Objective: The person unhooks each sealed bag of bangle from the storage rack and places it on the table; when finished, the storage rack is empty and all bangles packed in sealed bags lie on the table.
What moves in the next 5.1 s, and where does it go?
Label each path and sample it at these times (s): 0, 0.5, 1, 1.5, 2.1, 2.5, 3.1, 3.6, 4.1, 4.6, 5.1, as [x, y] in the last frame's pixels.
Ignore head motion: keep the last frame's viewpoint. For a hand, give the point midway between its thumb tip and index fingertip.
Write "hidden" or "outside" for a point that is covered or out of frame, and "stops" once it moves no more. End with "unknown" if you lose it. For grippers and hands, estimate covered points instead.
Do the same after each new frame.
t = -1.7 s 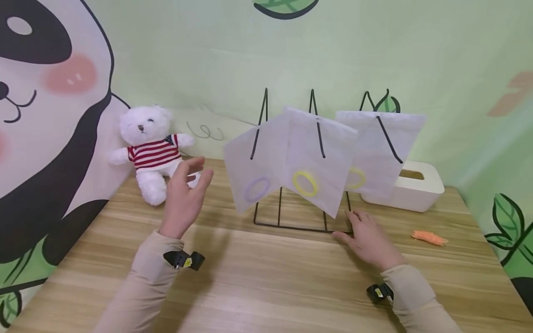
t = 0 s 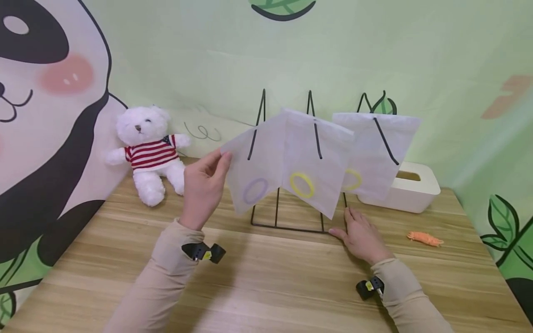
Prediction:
sealed bag with purple bangle: [254, 165] [253, 170] [251, 175] [249, 181] [246, 188] [243, 192] [235, 199] [216, 201] [173, 209] [156, 226] [154, 228]
left hand: [231, 152] [232, 153] [228, 154] [223, 158] [219, 165] [217, 168] [208, 174] [180, 178] [131, 183] [118, 191] [122, 190]

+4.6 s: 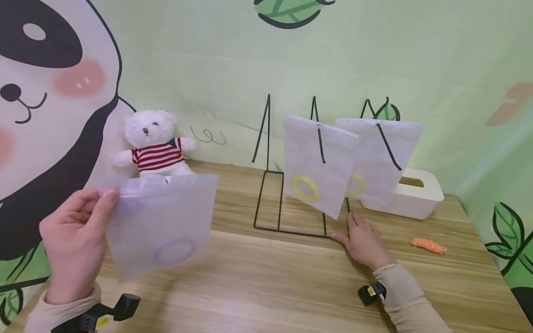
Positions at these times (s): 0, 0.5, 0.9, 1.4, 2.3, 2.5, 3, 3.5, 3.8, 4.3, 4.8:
sealed bag with purple bangle: [162, 226] [160, 228] [165, 238] [168, 249] [167, 262] stops
left hand: [126, 191] [130, 191] [138, 192] [148, 196] [162, 207] [162, 208] [164, 210] [162, 211] [161, 212] [157, 211] [155, 208]

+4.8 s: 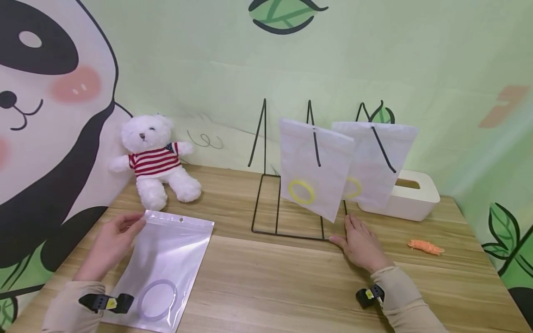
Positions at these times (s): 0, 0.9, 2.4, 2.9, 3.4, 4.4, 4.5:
left hand: [152, 213] [150, 211] [250, 163] [275, 155] [281, 150] [281, 145] [281, 145]

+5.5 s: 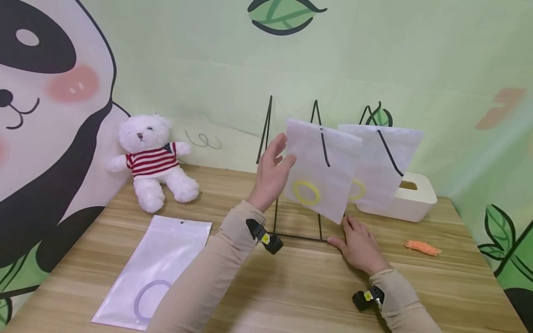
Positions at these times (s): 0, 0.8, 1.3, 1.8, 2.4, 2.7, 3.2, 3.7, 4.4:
sealed bag with yellow bangle: [321, 169] [322, 179] [320, 190] [325, 187] [323, 190] [323, 191] [318, 193] [318, 197] [317, 202]
left hand: [284, 145] [283, 146] [286, 148] [289, 155] [294, 161] [295, 162] [293, 164] [293, 166] [292, 170]

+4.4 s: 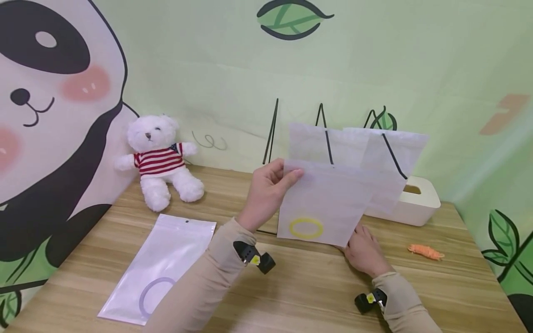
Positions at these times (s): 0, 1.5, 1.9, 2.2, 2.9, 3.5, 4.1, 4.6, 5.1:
sealed bag with yellow bangle: [321, 203] [319, 224] [319, 226] [317, 227] [304, 230] [285, 224] [271, 220] [263, 223] [255, 242]
left hand: [297, 171] [292, 185] [289, 188] [287, 190] [274, 194] [259, 192] [243, 187] [232, 189] [231, 197]

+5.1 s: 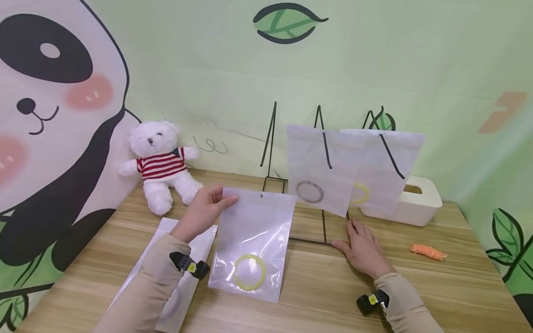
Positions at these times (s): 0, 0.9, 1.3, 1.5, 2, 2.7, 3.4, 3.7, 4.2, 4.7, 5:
sealed bag with yellow bangle: [253, 243] [237, 274] [234, 281] [234, 282] [233, 281] [240, 286] stops
left hand: [231, 199] [227, 225] [228, 230] [226, 232] [225, 225] [239, 196] [271, 162] [279, 157] [283, 156] stops

